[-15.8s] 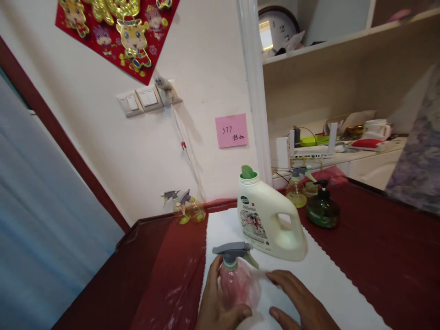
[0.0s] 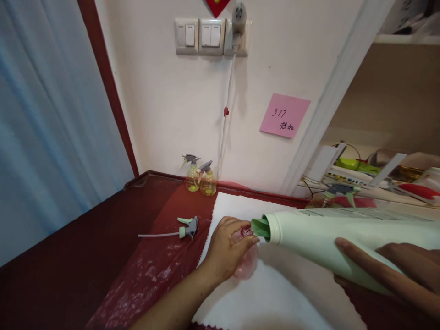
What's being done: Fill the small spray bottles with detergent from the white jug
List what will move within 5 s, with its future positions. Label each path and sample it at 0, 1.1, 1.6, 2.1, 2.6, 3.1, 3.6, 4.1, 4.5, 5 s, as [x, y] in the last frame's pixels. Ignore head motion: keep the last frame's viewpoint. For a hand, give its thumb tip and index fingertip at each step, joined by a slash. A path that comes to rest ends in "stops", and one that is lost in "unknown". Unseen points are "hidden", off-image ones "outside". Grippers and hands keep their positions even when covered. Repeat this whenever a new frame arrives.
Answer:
translucent pink bottle: [245, 257] [245, 256] [245, 257] [244, 256] [242, 251] [242, 251] [242, 251] [241, 248] stops
grey and green spray head with tube: [189, 227] [189, 227] [189, 227] [189, 227] [189, 227] [189, 227] [189, 227] [188, 223] [205, 194] [256, 173]
white detergent jug with green spout: hidden hidden hidden [347, 254] [353, 242] [290, 214] [296, 211] stops
left hand: [257, 239]/[257, 229] [257, 238]/[256, 229] [257, 238]/[256, 228] [254, 237]/[255, 229] [246, 218]/[242, 208] [228, 197]/[227, 195] [202, 177]/[199, 175] [182, 235]/[190, 224] [205, 207]/[199, 186] [264, 183]/[242, 168]

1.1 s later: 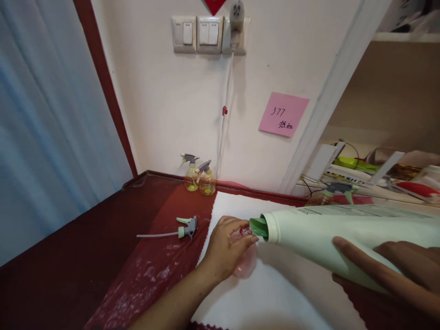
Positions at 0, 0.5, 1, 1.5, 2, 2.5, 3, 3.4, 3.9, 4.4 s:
translucent pink bottle: [244, 256] [244, 257] [243, 255] [241, 250] stops
grey and green spray head with tube: [188, 227] [188, 227] [188, 227] [188, 227] [188, 227] [188, 227] [187, 223] [204, 194] [254, 172] [242, 212]
white detergent jug with green spout: hidden hidden [345, 253] [351, 241] [289, 213] [295, 210] stops
left hand: [256, 238]/[255, 228] [256, 238]/[255, 227] [253, 236]/[254, 228] [245, 217]/[241, 207] [227, 197]/[226, 194] [200, 177]/[198, 174] [181, 235]/[189, 224] [203, 206]/[197, 186] [262, 182]/[240, 167] [250, 224]/[237, 212]

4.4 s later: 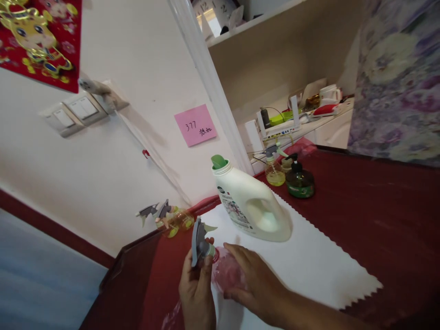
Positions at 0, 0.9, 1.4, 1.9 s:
grey and green spray head with tube: [201, 244] [207, 245] [210, 247] [206, 256]
left hand: [209, 253]/[203, 243] [218, 252]/[209, 246] [220, 254]/[209, 243] [217, 259]/[209, 248]

